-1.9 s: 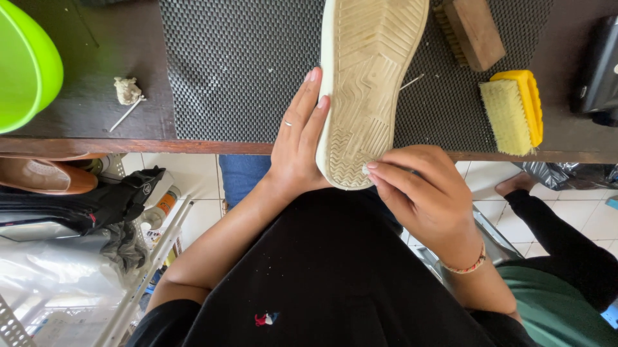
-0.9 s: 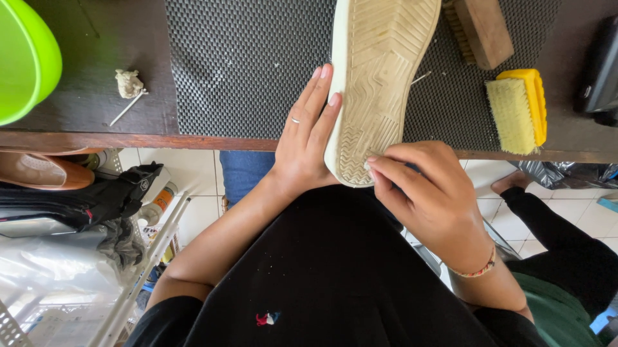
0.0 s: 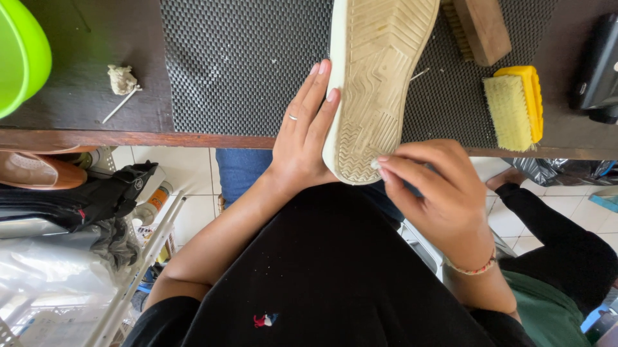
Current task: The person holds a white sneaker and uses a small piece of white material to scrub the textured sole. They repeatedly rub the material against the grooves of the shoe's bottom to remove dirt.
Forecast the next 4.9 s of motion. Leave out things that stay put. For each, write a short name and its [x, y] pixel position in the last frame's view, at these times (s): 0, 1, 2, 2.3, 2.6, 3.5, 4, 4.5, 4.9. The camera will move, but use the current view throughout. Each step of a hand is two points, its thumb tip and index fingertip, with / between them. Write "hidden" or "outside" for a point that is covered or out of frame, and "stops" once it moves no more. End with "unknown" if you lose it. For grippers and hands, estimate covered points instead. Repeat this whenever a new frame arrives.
small white scrubbing piece: [376, 164] [391, 168] [386, 165] [382, 162] [376, 164] [371, 166] [367, 169] [344, 172] [344, 173]
right hand: [384, 167]/[381, 160] [397, 167]/[396, 166] [395, 166]/[391, 162] [389, 160]/[385, 157] [384, 164]/[381, 161] [383, 168]/[374, 163] [379, 169]/[369, 167] [356, 173]/[347, 167] [355, 175]/[346, 167]

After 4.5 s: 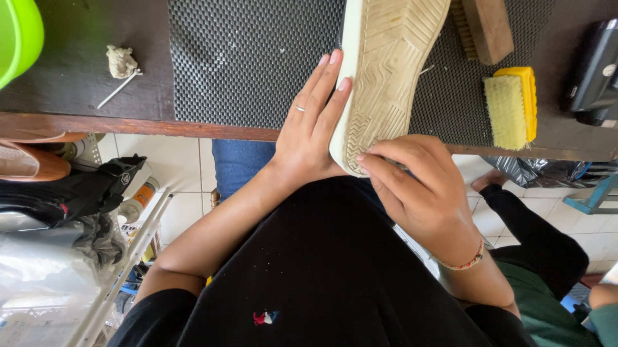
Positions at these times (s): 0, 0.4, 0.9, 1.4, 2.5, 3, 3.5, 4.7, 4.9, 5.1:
white sneaker with tan sole: [386, 71] [385, 71] [383, 70] [383, 70] [386, 70] [390, 68] [393, 66] [399, 65] stops
small white scrubbing piece: [358, 161] [358, 162] [358, 157] [353, 157] [351, 141] [351, 151] [427, 140] [422, 146] [418, 147] [421, 142]
left hand: [378, 168]/[345, 83] [376, 169]/[347, 84] [377, 165]/[344, 83] [376, 167]/[346, 84] [378, 162]/[356, 87] [374, 165]/[354, 85] [384, 165]/[349, 81] [393, 139]/[354, 80] stops
right hand: [371, 163]/[362, 156] [369, 164]/[361, 157] [367, 159]/[361, 152] [362, 159]/[356, 154] [360, 145]/[353, 139] [359, 155]/[351, 149] [434, 142]/[430, 132] [426, 151]/[423, 142] [421, 150]/[420, 144] [424, 142]/[424, 137]

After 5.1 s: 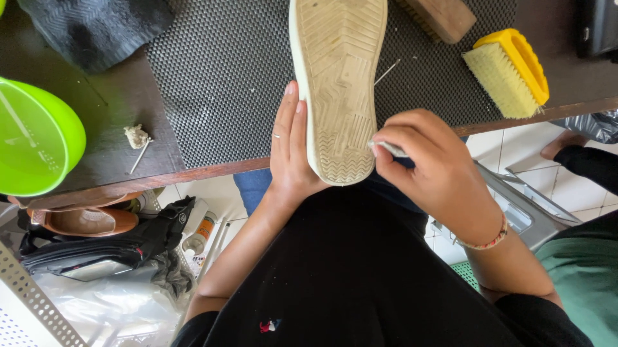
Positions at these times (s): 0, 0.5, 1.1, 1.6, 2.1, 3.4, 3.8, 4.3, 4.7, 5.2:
small white scrubbing piece: [375, 145] [374, 142] [370, 144] [372, 148] [371, 154] [358, 150] [357, 153] [359, 150] [363, 146] [361, 158]
left hand: [354, 147]/[301, 106] [349, 147]/[300, 106] [345, 146]/[300, 105] [348, 151]/[300, 106] [352, 154]/[301, 107] [349, 157]/[299, 108] [350, 162]/[300, 109] [355, 165]/[302, 111] [359, 166]/[303, 111] [361, 170]/[302, 111]
right hand: [377, 143]/[377, 139] [376, 143]/[375, 142] [374, 145]/[374, 142] [373, 151]/[373, 148] [376, 153]/[374, 152] [361, 150]/[360, 148] [361, 153]/[359, 149] [363, 150]/[360, 148] [367, 149]/[364, 148] [364, 155]/[361, 154]

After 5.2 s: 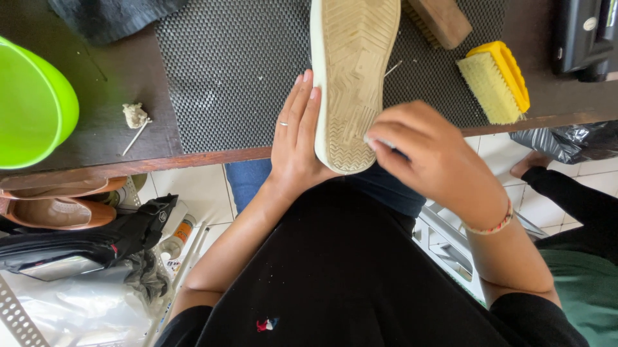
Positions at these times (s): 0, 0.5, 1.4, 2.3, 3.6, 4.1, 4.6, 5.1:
small white scrubbing piece: [371, 140] [387, 109] [376, 101] [369, 123] [367, 118] [363, 128] [365, 118] [360, 117]
left hand: [366, 157]/[314, 93] [364, 153]/[312, 91] [354, 143]/[315, 88] [361, 152]/[315, 91] [360, 157]/[313, 91] stops
right hand: [374, 137]/[371, 136] [389, 110]/[388, 107] [376, 105]/[375, 101] [373, 123]/[371, 120] [365, 122]/[366, 116] [366, 129]/[363, 123] [372, 116]/[370, 113] [362, 118]/[362, 114]

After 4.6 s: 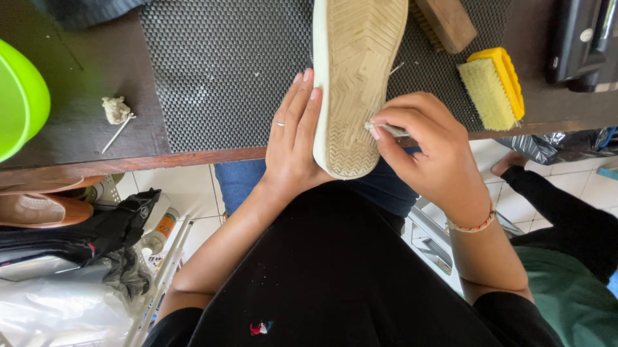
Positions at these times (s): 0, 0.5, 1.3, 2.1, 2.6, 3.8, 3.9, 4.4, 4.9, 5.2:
small white scrubbing piece: [371, 125] [365, 124] [370, 117] [363, 137] [376, 116] [377, 124] [378, 117] [375, 130] [370, 143] [370, 144]
right hand: [378, 124]/[376, 121] [368, 125]/[368, 121] [370, 124]/[371, 120] [366, 138]/[367, 135] [374, 125]/[375, 121] [379, 127]/[380, 127] [375, 131]/[379, 132] [380, 132]/[378, 132] [374, 147]/[379, 149] [376, 145]/[379, 147]

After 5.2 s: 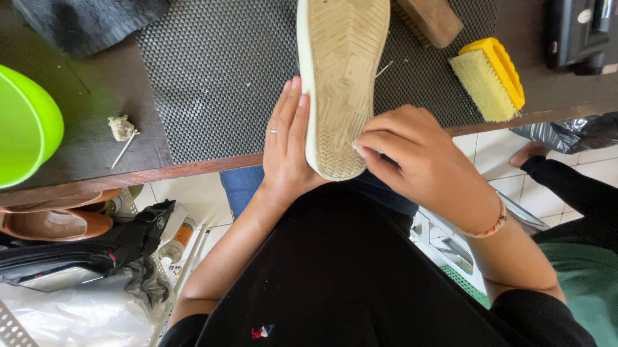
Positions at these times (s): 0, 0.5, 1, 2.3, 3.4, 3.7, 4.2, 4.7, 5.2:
small white scrubbing piece: [355, 145] [369, 129] [369, 141] [349, 130] [349, 119] [344, 124] [347, 117] [336, 142] [339, 136]
left hand: [356, 157]/[304, 98] [354, 151]/[305, 99] [358, 156]/[304, 100] [350, 143]/[303, 97] [346, 150]/[301, 97] [345, 148]/[301, 98] [348, 155]/[301, 98] stops
right hand: [362, 145]/[364, 147] [371, 134]/[373, 138] [374, 141]/[375, 147] [352, 132]/[352, 126] [352, 121]/[351, 118] [347, 128]/[347, 124] [357, 119]/[350, 116] [343, 142]/[340, 139] [342, 140]/[338, 135]

